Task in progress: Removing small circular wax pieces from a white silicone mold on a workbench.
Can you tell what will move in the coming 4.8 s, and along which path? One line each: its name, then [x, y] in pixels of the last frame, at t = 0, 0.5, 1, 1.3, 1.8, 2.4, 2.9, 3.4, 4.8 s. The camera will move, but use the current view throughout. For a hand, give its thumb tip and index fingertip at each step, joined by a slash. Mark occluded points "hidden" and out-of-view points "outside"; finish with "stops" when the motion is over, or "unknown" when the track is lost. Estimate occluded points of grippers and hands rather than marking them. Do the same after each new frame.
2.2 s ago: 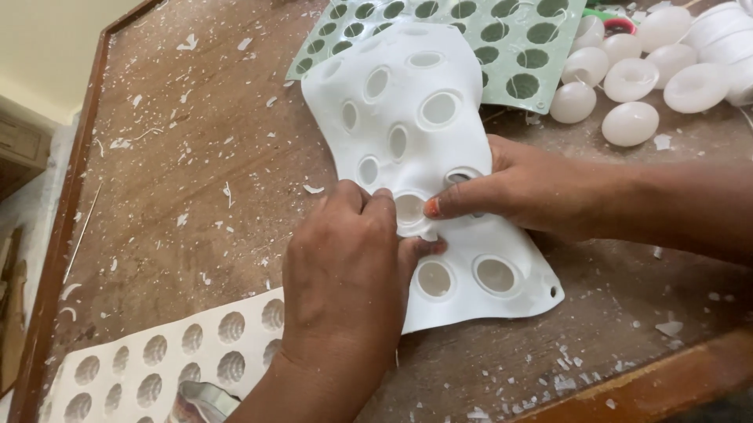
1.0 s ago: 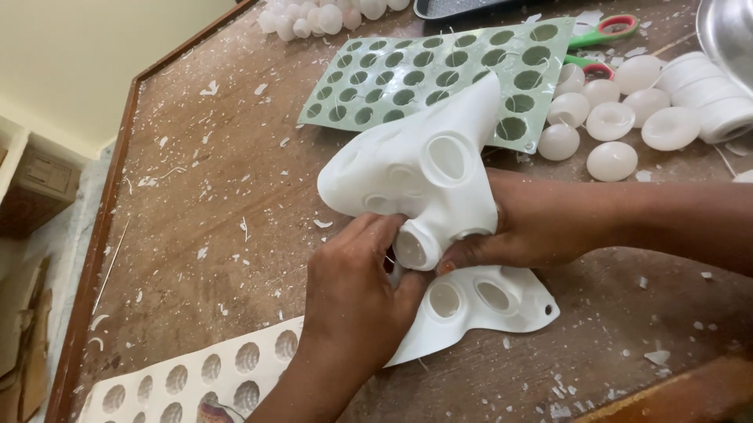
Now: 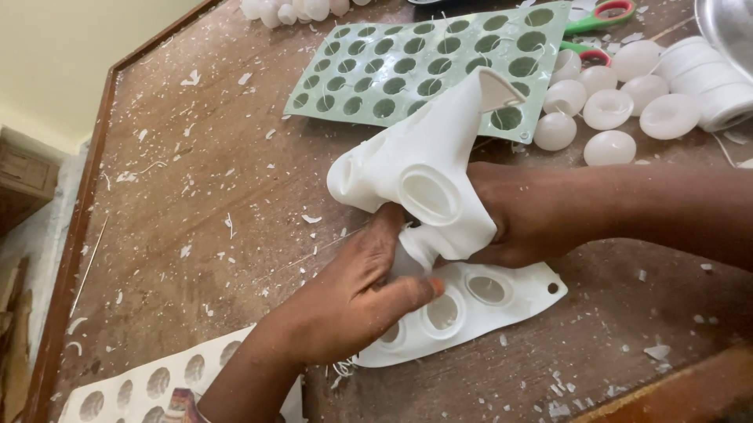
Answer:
white silicone mold: [438, 211] [439, 210] [461, 209] [450, 221] [448, 251] [459, 197] [450, 193] [459, 170] [454, 167]
round white wax piece: [407, 258] [389, 219] [394, 214] [405, 199] [409, 207] [595, 115] [576, 128] stops
round white wax piece: hidden hidden [390, 256] [381, 254] [382, 243] [398, 238] [401, 230] [414, 203] [405, 209]
round white wax piece: [389, 333] [378, 317] [401, 331] [394, 325] [392, 315] [404, 315] [402, 302] [403, 280] [388, 284]
round white wax piece: [441, 310] [429, 303] [464, 325] [456, 312] [454, 307] [466, 309] [465, 301] [463, 286] [446, 285]
left hand: [441, 276]/[423, 184] [368, 196]/[409, 205] [400, 204]/[409, 194] [407, 201]/[408, 168] [379, 178]/[394, 174] [391, 237]/[333, 285] [390, 226]/[385, 219] [393, 192]/[406, 195] [379, 188]/[388, 186]
right hand: [469, 268]/[425, 223] [444, 258]/[427, 202] [477, 113]/[535, 129] [442, 134]/[463, 69] [412, 242]/[363, 188] [586, 160]/[572, 119] [447, 228]/[495, 199] [416, 251]/[470, 235] [411, 241]/[394, 176]

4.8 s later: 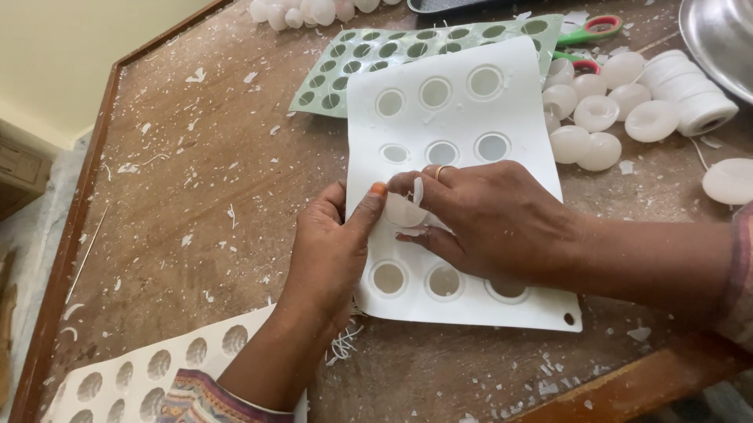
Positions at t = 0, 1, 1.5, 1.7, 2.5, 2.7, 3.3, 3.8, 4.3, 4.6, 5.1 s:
white silicone mold: [453, 170] [463, 204] [453, 191] [459, 181] [458, 160] [458, 159] [459, 157] [459, 164] [448, 155] [446, 152] [451, 147]
round white wax piece: [405, 209] [470, 161] [556, 150] [601, 143] stops
round white wax piece: [388, 278] [411, 289] [410, 288] [418, 282] [423, 248] [422, 244] [419, 243] [420, 245] [419, 225] stops
round white wax piece: [444, 281] [470, 284] [466, 282] [477, 275] hidden hidden hidden hidden hidden hidden hidden
left hand: [380, 188]/[388, 187] [409, 303]/[384, 194] [400, 282]/[376, 281] [404, 297]/[409, 260] [405, 233]/[418, 236] [399, 223]/[416, 224] [388, 218]/[409, 222] [390, 219]/[409, 214] [412, 223]/[417, 211] [409, 220]/[411, 209] [405, 220]/[409, 205]
right hand: [410, 240]/[395, 177] [478, 198]/[482, 139] unknown

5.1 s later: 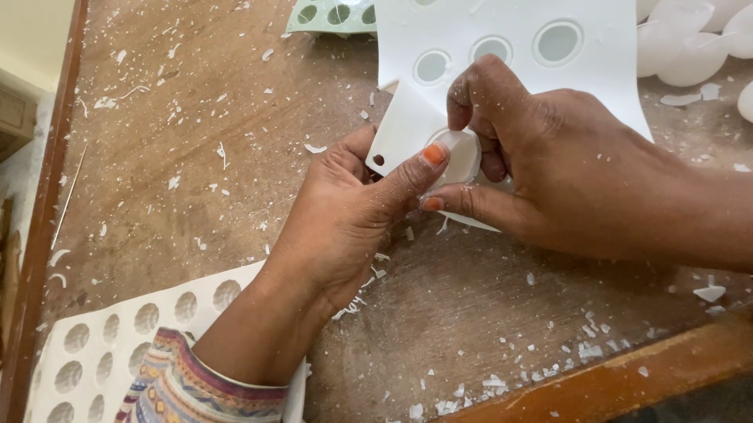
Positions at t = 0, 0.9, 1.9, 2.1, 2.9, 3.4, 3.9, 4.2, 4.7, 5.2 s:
round white wax piece: [455, 157] [450, 145] [447, 150] [444, 152] [450, 143] [457, 149] [462, 148] [464, 157] [495, 199] [553, 56]
left hand: [434, 158]/[437, 142] [431, 157]/[427, 136] [412, 151]/[415, 149] [412, 151]/[417, 142] [417, 153]/[416, 126] [419, 146]/[419, 131] [424, 162]/[409, 143] [419, 164]/[406, 145] [425, 166]/[399, 158] [408, 141]/[411, 138]
right hand: [433, 215]/[458, 117] [446, 184]/[468, 111] [454, 184]/[456, 122] [457, 182]/[452, 121] [465, 164]/[444, 116] [456, 187]/[441, 126] [459, 189]/[433, 137] [466, 196]/[426, 152] [490, 255]/[435, 206] [529, 77]/[504, 106]

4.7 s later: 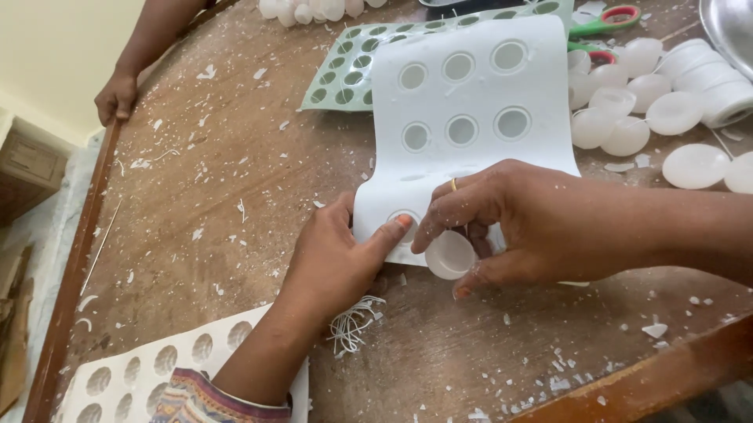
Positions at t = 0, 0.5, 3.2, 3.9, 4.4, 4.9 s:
white silicone mold: [468, 147] [464, 146] [468, 160] [465, 145] [446, 154] [446, 136]
round white wax piece: [449, 254] [476, 158] [681, 193] [676, 175] stops
round white wax piece: hidden [464, 229] [463, 225] [457, 209] [429, 225] [419, 212]
left hand: [407, 222]/[386, 214] [392, 202]/[396, 198] [399, 189]/[403, 192] [396, 197]/[408, 178] [429, 217]/[400, 187] [406, 203]/[391, 182]
right hand: [460, 299]/[414, 257] [473, 163]/[465, 177] [662, 189]/[661, 173] [502, 297]/[462, 224] [467, 250]/[478, 234] [414, 250]/[431, 188]

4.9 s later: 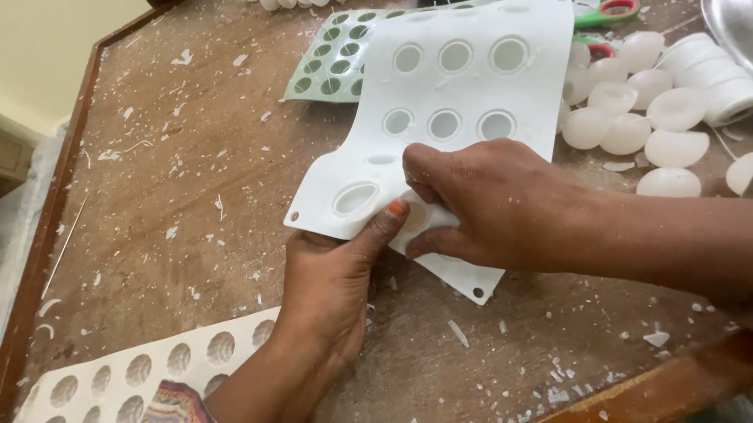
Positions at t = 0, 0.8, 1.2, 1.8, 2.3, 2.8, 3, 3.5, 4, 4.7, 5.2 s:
white silicone mold: [441, 141] [451, 144] [439, 148] [433, 150] stops
round white wax piece: [412, 219] [411, 222] [411, 214] [407, 218] [402, 227] [400, 230] [399, 228] [406, 231] [403, 241] [400, 236] [402, 231]
left hand: [399, 211]/[383, 186] [385, 202]/[384, 192] [387, 195]/[391, 179] [383, 189]/[400, 193] [377, 189]/[388, 183] [379, 189]/[387, 176] [377, 189]/[390, 183] [389, 189]/[399, 185] [383, 197]/[394, 190] [376, 191]/[397, 209] [379, 190]/[396, 220]
right hand: [407, 258]/[425, 194] [409, 273]/[422, 201] [407, 252]/[432, 194] [401, 262]/[424, 199] [404, 269]/[425, 199] [407, 277]/[422, 206] [409, 274]/[420, 207] [406, 273]/[419, 207] [400, 257]/[387, 215] [382, 275]/[407, 199] [385, 258]/[418, 205]

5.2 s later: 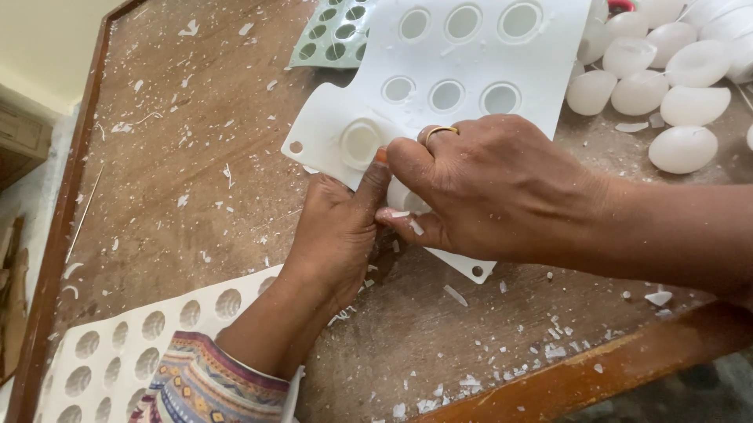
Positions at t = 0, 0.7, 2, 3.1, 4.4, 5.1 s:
white silicone mold: [438, 118] [430, 113] [435, 101] [412, 100] [418, 124] [429, 98]
round white wax piece: [406, 196] [398, 176] [434, 174] [462, 113] [523, 163] [490, 171]
left hand: [383, 154]/[401, 187] [361, 140]/[401, 155] [357, 157]/[384, 153] [409, 174]/[397, 147] [411, 188]/[396, 172] [424, 193]/[424, 179]
right hand: [390, 224]/[422, 170] [387, 216]/[430, 163] [460, 192]/[417, 180] [432, 162]/[428, 147] [542, 200]/[495, 178] [489, 212]/[456, 175]

